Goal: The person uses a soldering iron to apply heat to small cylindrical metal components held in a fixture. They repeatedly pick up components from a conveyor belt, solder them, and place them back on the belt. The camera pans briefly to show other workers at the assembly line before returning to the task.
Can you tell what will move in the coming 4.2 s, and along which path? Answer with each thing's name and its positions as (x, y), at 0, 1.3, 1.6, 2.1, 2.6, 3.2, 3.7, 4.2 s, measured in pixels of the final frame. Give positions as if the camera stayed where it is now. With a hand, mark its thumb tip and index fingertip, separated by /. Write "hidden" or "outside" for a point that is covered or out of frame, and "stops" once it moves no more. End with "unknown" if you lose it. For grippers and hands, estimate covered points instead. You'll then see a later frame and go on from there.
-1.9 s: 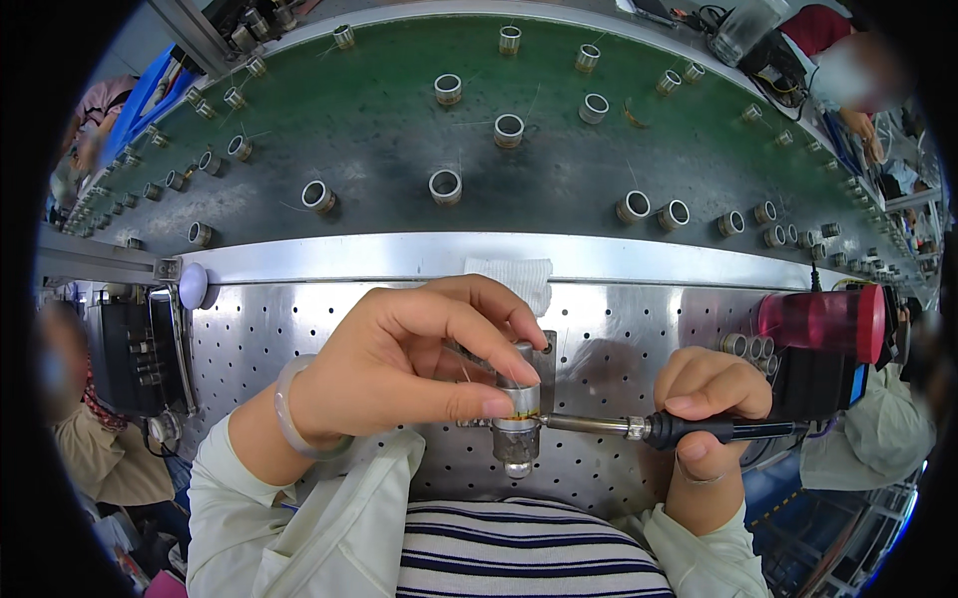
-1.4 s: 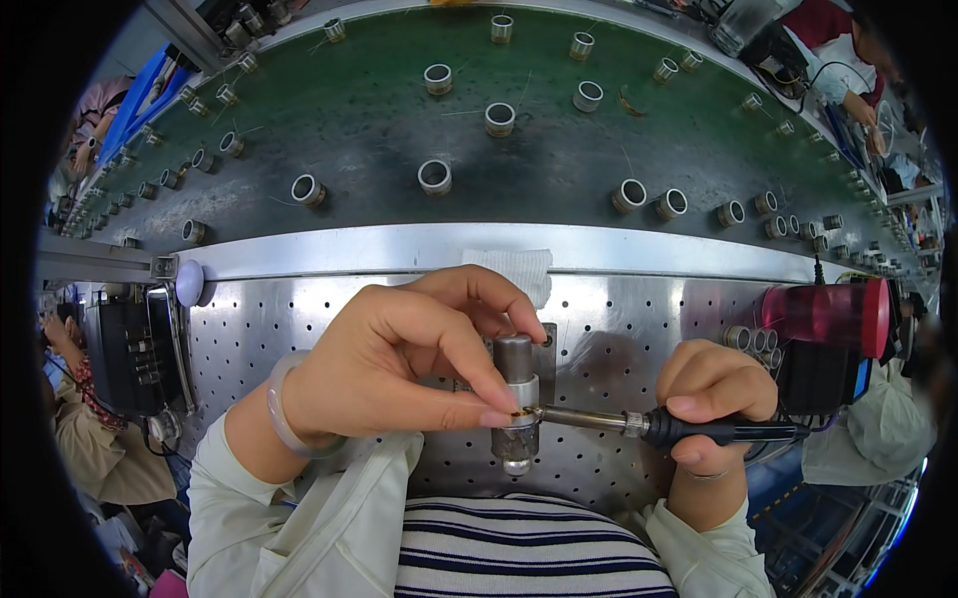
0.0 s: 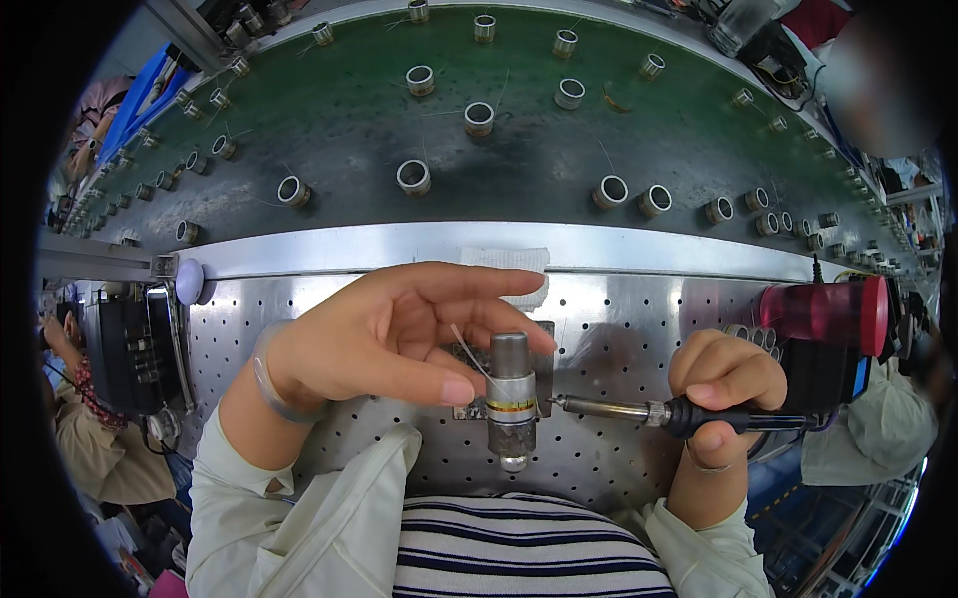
black-handled soldering iron: (681, 416) (675, 431) (680, 431) (684, 427) (721, 394) (708, 362) (713, 372) (701, 414)
small metal cylinder with wire leads: (512, 398) (530, 396) (537, 395) (544, 396) (544, 314) (251, 137) stops
small metal cylinder with wire leads: (421, 81) (421, 81) (421, 81) (421, 81) (421, 81) (421, 81) (506, 216) (558, 390)
left hand: (487, 402)/(534, 277) (520, 412)/(551, 282) (528, 415)/(558, 284) (534, 413)/(560, 287) (526, 323)/(554, 218) (308, 121)/(295, 77) (484, 220)/(503, 184) (541, 399)/(569, 328)
right hand: (681, 443)/(695, 396) (656, 460)/(683, 415) (659, 462)/(686, 414) (668, 458)/(694, 408) (734, 415)/(738, 369) (718, 369)/(721, 339) (725, 385)/(730, 352) (701, 425)/(713, 389)

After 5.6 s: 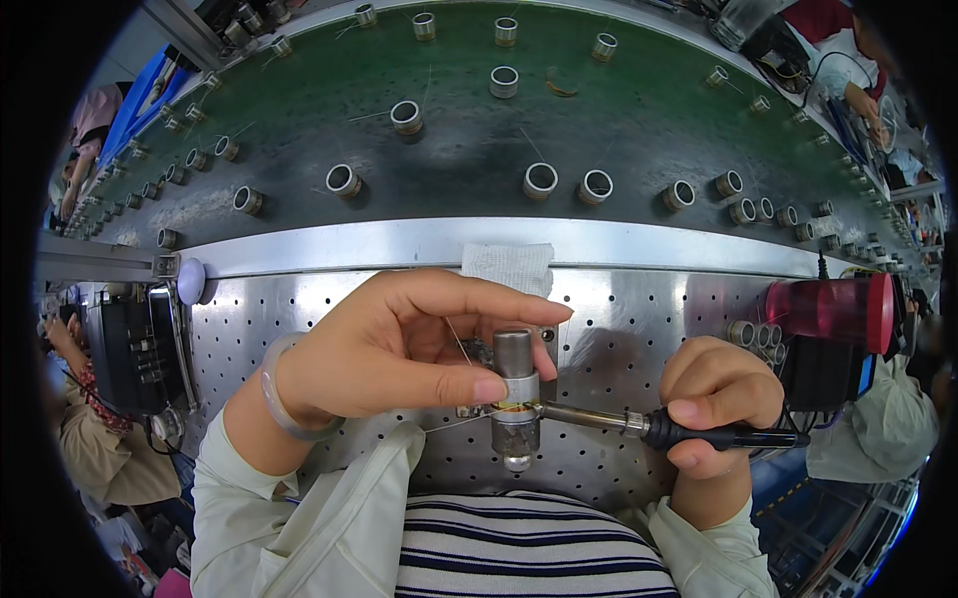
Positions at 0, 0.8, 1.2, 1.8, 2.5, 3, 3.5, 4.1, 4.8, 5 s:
black-handled soldering iron: (668, 429) (697, 416) (686, 419) (690, 419) (691, 422) (697, 417) (741, 386) (718, 368) (721, 395) (720, 392)
small metal cylinder with wire leads: (516, 393) (530, 394) (534, 393) (541, 394) (549, 391) (560, 387) (442, 143) (241, 133) stops
small metal cylinder with wire leads: (406, 118) (406, 118) (406, 118) (406, 118) (406, 118) (406, 118) (384, 119) (366, 121) (579, 384) (570, 382)
left hand: (499, 393)/(555, 312) (520, 411)/(562, 284) (514, 407)/(554, 282) (533, 409)/(568, 281) (543, 405)/(573, 282) (560, 402)/(578, 288) (437, 160)/(438, 94) (376, 134)/(372, 103) (545, 397)/(603, 260) (546, 408)/(582, 271)
right hand: (648, 459)/(677, 413) (691, 438)/(707, 395) (676, 441)/(695, 397) (674, 448)/(698, 399) (673, 450)/(701, 407) (682, 445)/(708, 399) (761, 400)/(752, 363) (733, 380)/(729, 349) (729, 404)/(734, 374) (729, 401)/(731, 372)

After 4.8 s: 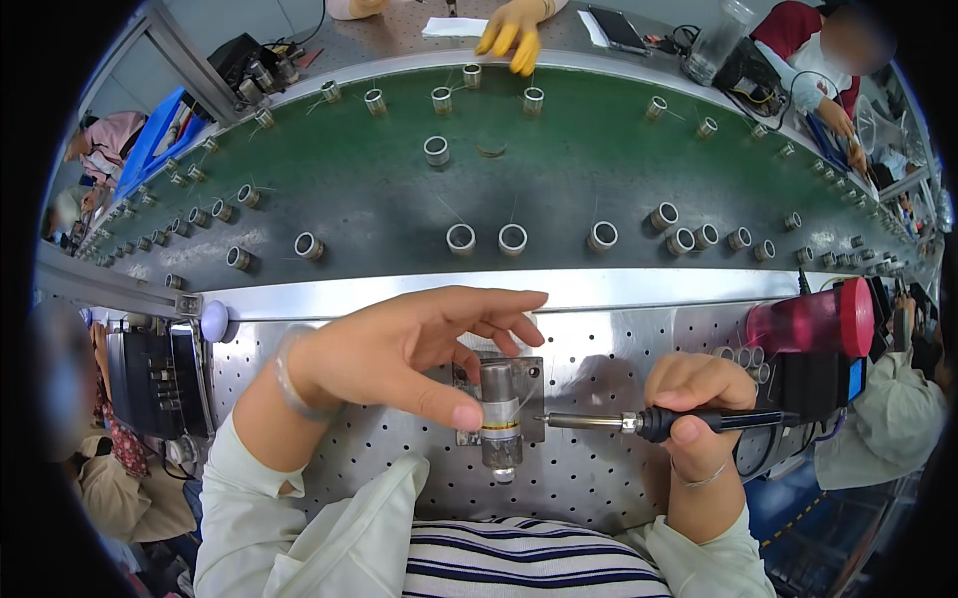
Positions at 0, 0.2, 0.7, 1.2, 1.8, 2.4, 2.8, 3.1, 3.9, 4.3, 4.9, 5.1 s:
black-handled soldering iron: (659, 423) (657, 421) (645, 428) (646, 439) (648, 439) (649, 442) (659, 438) (668, 428) stops
small metal cylinder with wire leads: (498, 414) (501, 414) (505, 417) (511, 414) (516, 414) (519, 414) (523, 415) (523, 415) (530, 415) (532, 415) (535, 415) (540, 412)
left hand: (480, 426)/(541, 308) (488, 436)/(529, 318) (499, 424)/(531, 334) (502, 435)/(510, 409) (501, 443)/(497, 422) (513, 416)/(547, 322) (518, 432)/(546, 313) (509, 417)/(552, 319) (523, 425)/(561, 333) (524, 423)/(562, 333) (534, 426)/(554, 330) (539, 423)/(560, 330)
right hand: (667, 431)/(671, 402) (666, 428)/(668, 402) (642, 445)/(654, 411) (639, 460)/(655, 419) (635, 466)/(655, 423) (635, 469)/(657, 427) (652, 461)/(669, 420) (665, 452)/(678, 409) (652, 453)/(668, 412) (651, 458)/(667, 418) (653, 458)/(669, 418) (661, 455)/(675, 413)

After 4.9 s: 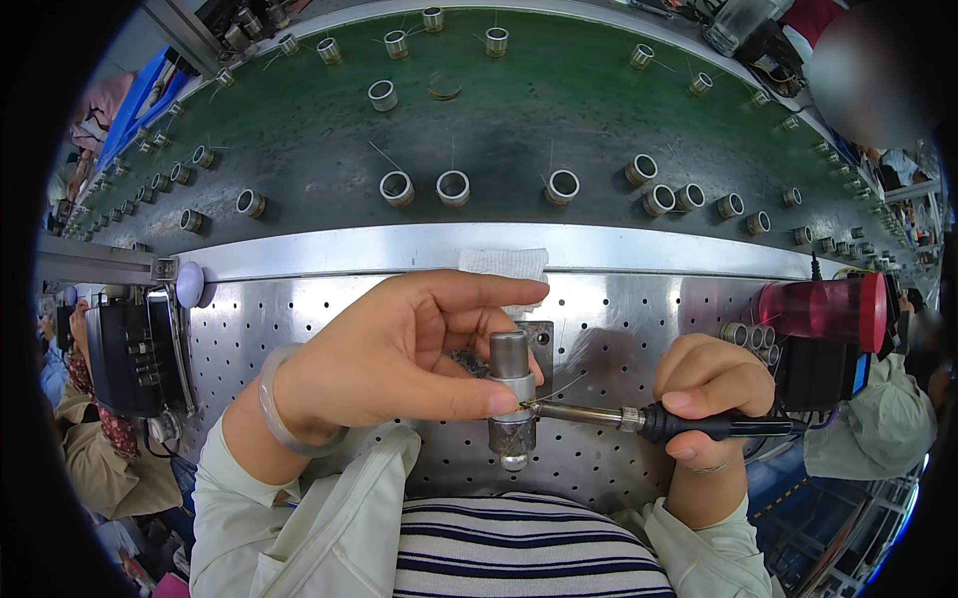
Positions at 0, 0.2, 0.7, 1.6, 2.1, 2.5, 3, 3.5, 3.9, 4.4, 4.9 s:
black-handled soldering iron: (662, 422) (665, 420) (714, 380) (710, 377) (708, 381) (698, 400) (693, 394) (684, 414) (682, 412) (684, 417) (696, 410)
small metal cylinder with wire leads: (513, 396) (520, 393) (345, 136) (223, 136) stops
small metal cylinder with wire leads: (397, 188) (397, 188) (397, 188) (403, 196) (535, 326) (532, 388) (541, 389) (549, 386) stops
left hand: (513, 409)/(541, 293) (519, 405)/(547, 294) (359, 150)/(356, 112) (403, 215)/(412, 168) (521, 332)/(550, 274) (535, 398)/(561, 263) (538, 388)/(570, 323) (540, 414)/(541, 384) (542, 417)/(546, 389) (548, 384)/(579, 300) (552, 411)/(582, 295)
right hand: (649, 450)/(671, 406) (658, 446)/(678, 400) (739, 395)/(730, 355) (723, 387)/(726, 353) (715, 397)/(724, 359) (704, 411)/(711, 374) (690, 416)/(706, 371) (676, 439)/(697, 392) (670, 442)/(696, 393) (668, 447)/(694, 402) (686, 436)/(708, 394)

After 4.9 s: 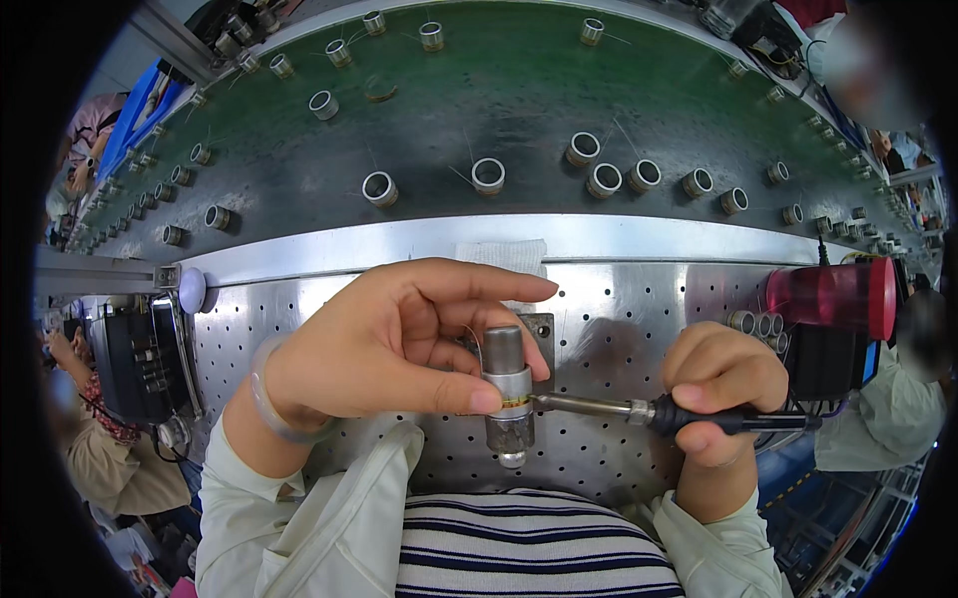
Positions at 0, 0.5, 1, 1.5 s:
small metal cylinder with wire leads: (509, 392) (518, 391) (524, 390) (529, 390)

